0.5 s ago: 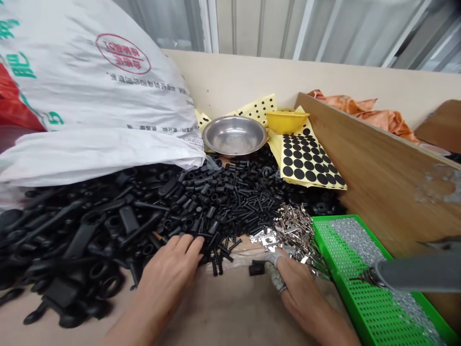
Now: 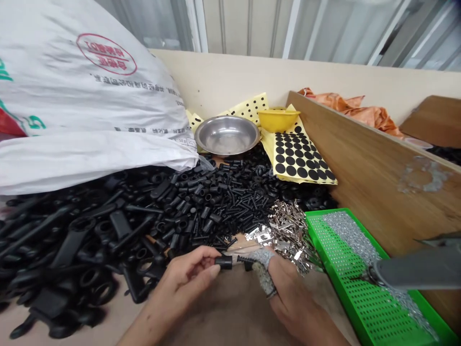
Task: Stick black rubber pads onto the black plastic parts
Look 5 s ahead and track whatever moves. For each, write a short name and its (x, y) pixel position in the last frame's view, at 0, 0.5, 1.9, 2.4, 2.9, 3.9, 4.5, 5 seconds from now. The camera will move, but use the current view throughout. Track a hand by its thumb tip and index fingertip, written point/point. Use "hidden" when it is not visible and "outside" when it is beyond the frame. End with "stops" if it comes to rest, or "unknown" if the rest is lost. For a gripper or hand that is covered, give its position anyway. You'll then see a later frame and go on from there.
black plastic sleeve: (224, 262) (243, 273) (248, 291) (247, 294) (247, 296) (251, 307) (246, 299) (265, 287)
left hand: (217, 263)/(218, 263) (245, 274)/(248, 272) (247, 294)/(254, 290) (249, 295)/(249, 295) (250, 300)/(251, 299) (249, 305)/(249, 310) (247, 302)/(251, 304) (257, 296)/(266, 293)
right hand: (279, 288)/(255, 269) (275, 297)/(256, 283) (269, 303)/(255, 313) (274, 322)/(259, 311) (269, 310)/(260, 321) (289, 339)/(267, 326) (283, 335)/(264, 324) (295, 309)/(274, 290)

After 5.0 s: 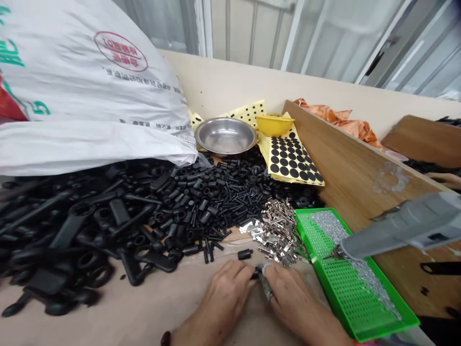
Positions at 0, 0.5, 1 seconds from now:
black plastic sleeve: (256, 274) (241, 254) (228, 246)
left hand: (249, 280)/(257, 278) (216, 241)/(220, 248) (221, 247)/(220, 245)
right hand: (282, 293)/(264, 277) (265, 272)/(249, 266) (253, 256)/(233, 241)

